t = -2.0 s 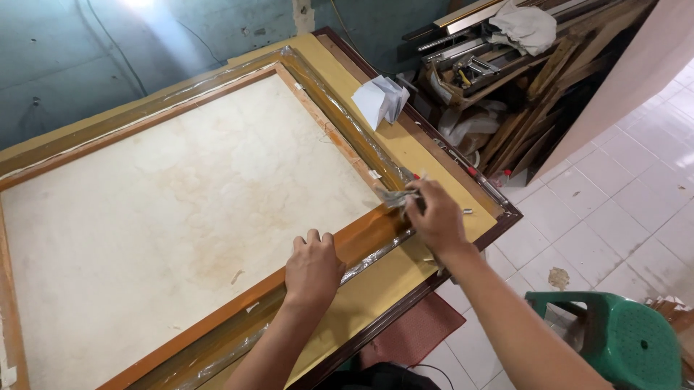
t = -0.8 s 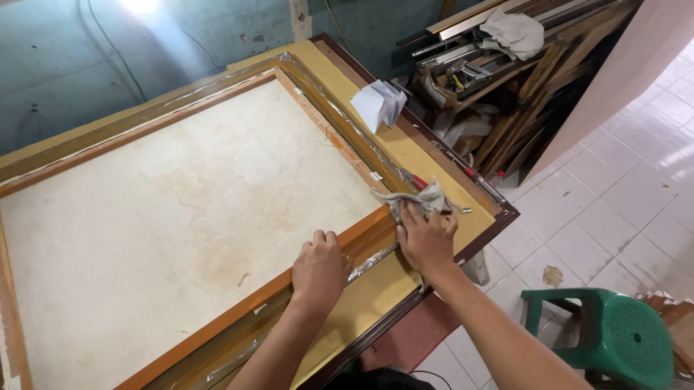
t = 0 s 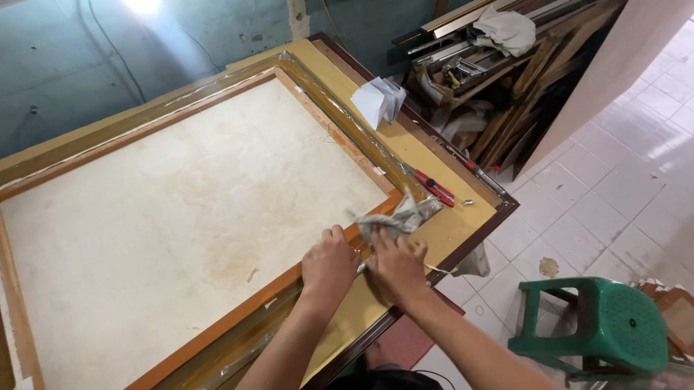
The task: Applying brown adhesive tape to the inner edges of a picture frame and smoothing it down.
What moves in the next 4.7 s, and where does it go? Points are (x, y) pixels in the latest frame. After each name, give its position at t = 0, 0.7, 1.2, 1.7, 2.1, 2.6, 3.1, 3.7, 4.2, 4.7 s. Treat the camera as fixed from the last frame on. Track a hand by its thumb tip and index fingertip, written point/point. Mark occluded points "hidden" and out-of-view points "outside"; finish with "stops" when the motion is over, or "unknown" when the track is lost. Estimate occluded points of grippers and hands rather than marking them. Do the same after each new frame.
grey cloth rag: (399, 218) (385, 232) (378, 241) (378, 244) (380, 241) (369, 245) (368, 244) (367, 242) (324, 273) outside
roll of brown tape: hidden (230, 342) outside outside outside outside outside hidden hidden hidden
left hand: (357, 258)/(340, 246) (205, 366)/(231, 327) outside outside outside outside outside outside outside outside
right hand: (377, 261)/(372, 235) (367, 264)/(365, 238) (359, 272)/(363, 241) (360, 275)/(362, 244) (364, 268)/(367, 252) (360, 272)/(362, 242) (364, 268)/(367, 258) (363, 271)/(364, 238) (323, 307)/(318, 282) outside

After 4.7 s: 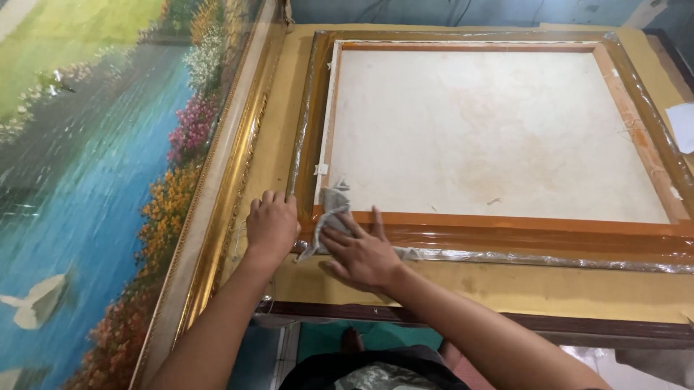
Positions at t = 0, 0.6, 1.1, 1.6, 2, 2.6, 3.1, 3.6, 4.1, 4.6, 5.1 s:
grey cloth rag: (333, 217) (568, 231) (367, 216) (511, 227) (369, 217) (508, 211) (435, 204) (668, 214) (673, 211) (633, 219) outside
left hand: (291, 221)/(288, 211) (290, 223)/(287, 210) (343, 210)/(340, 194) (365, 232)/(362, 211) (310, 224)/(330, 197) (376, 244)/(368, 211) (419, 238)/(390, 205) (469, 249)/(443, 208) (575, 255)/(557, 218) (664, 236)/(647, 196) (644, 263)/(645, 226)
right hand: (325, 263)/(318, 236) (564, 265)/(555, 246) (357, 257)/(351, 241) (509, 260)/(502, 252) (363, 260)/(359, 249) (481, 242)/(494, 207) (408, 243)/(411, 213) (616, 220)/(649, 208) (631, 224)/(637, 202) (572, 262)/(600, 224) (693, 225)/outside

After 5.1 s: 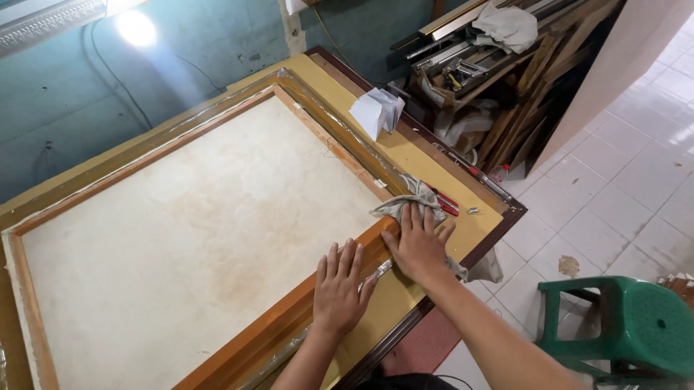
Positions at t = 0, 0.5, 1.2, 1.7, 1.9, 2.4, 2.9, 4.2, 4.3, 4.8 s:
grey cloth rag: (415, 205) (413, 215) (387, 222) (391, 208) (345, 252) outside outside outside outside outside
left hand: (375, 278)/(360, 245) (375, 279)/(358, 246) (370, 278)/(351, 245) (294, 330)/(274, 302) (244, 374)/(219, 347) outside outside outside outside outside
right hand: (380, 229)/(407, 204) (383, 248)/(403, 217) (361, 257)/(366, 226) (374, 245)/(387, 215) (324, 305)/(324, 260) outside outside outside outside outside

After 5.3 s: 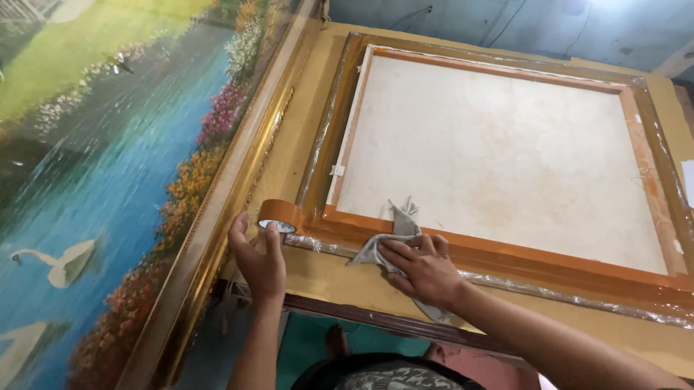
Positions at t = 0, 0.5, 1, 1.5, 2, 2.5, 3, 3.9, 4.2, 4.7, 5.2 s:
grey cloth rag: (397, 236) (414, 235) (651, 297) (636, 292) stops
roll of brown tape: (279, 217) (286, 214) (286, 214) (286, 214) (286, 214) (286, 214) (289, 208) (289, 205) (286, 203) (323, 208) (380, 205)
red utility knife: outside outside outside outside outside (428, 211) (329, 241) (321, 247) (319, 258) (349, 236) (392, 226)
left hand: (274, 224)/(245, 214) (416, 251)/(407, 228) (586, 325)/(587, 291) outside (639, 252)/(618, 218) (396, 223)/(363, 195) (308, 212)/(266, 190) (307, 207)/(269, 186) (305, 207)/(266, 188) (320, 214)/(306, 207) (333, 239)/(314, 225)
right hand: (387, 275)/(377, 247) (406, 266)/(401, 248) (638, 295)/(646, 277) outside outside (428, 222)/(430, 214) (326, 249)/(332, 241) (317, 250)/(324, 244) (318, 264)/(323, 256) (324, 216)/(329, 219) (376, 209)/(383, 205)

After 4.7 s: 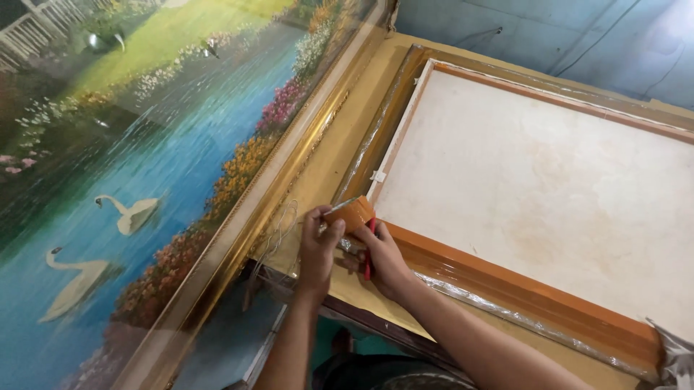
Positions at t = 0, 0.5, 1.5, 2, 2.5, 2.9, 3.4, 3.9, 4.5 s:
grey cloth rag: (676, 360) (676, 360) (676, 360) (676, 360) (676, 360) (676, 360) (676, 360) (676, 360) outside
roll of brown tape: (349, 214) (406, 222) (409, 234) (337, 230) (472, 258) (641, 320) outside outside outside
red utility knife: (370, 247) (415, 245) (427, 239) (444, 250) (518, 270) (673, 335) outside outside outside
left hand: (345, 219)/(333, 210) (353, 247)/(338, 229) (380, 230)/(379, 226) (352, 250)/(346, 240) (486, 268)/(479, 269) (660, 338)/(658, 329) outside outside (616, 347)/(624, 308)
right hand: (349, 223)/(353, 226) (402, 224)/(409, 223) (409, 235)/(410, 235) (425, 250)/(424, 240) (526, 282)/(514, 254) (689, 351)/outside outside outside outside

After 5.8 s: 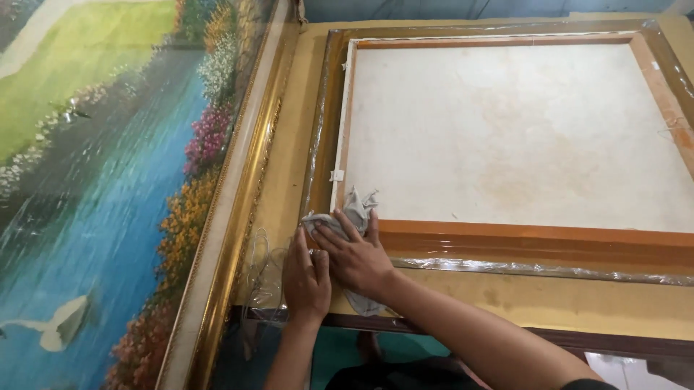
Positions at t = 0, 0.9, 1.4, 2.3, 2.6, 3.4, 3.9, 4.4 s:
grey cloth rag: (349, 224) (385, 233) (572, 245) outside outside outside stops
left hand: (323, 252)/(301, 229) (365, 248)/(340, 222) (495, 259)/(470, 220) outside outside (517, 209)/(494, 177) (393, 189)/(351, 173) (365, 174)/(305, 162)
right hand: (323, 265)/(312, 230) (362, 261)/(358, 232) (561, 238)/(579, 211) outside outside outside outside outside

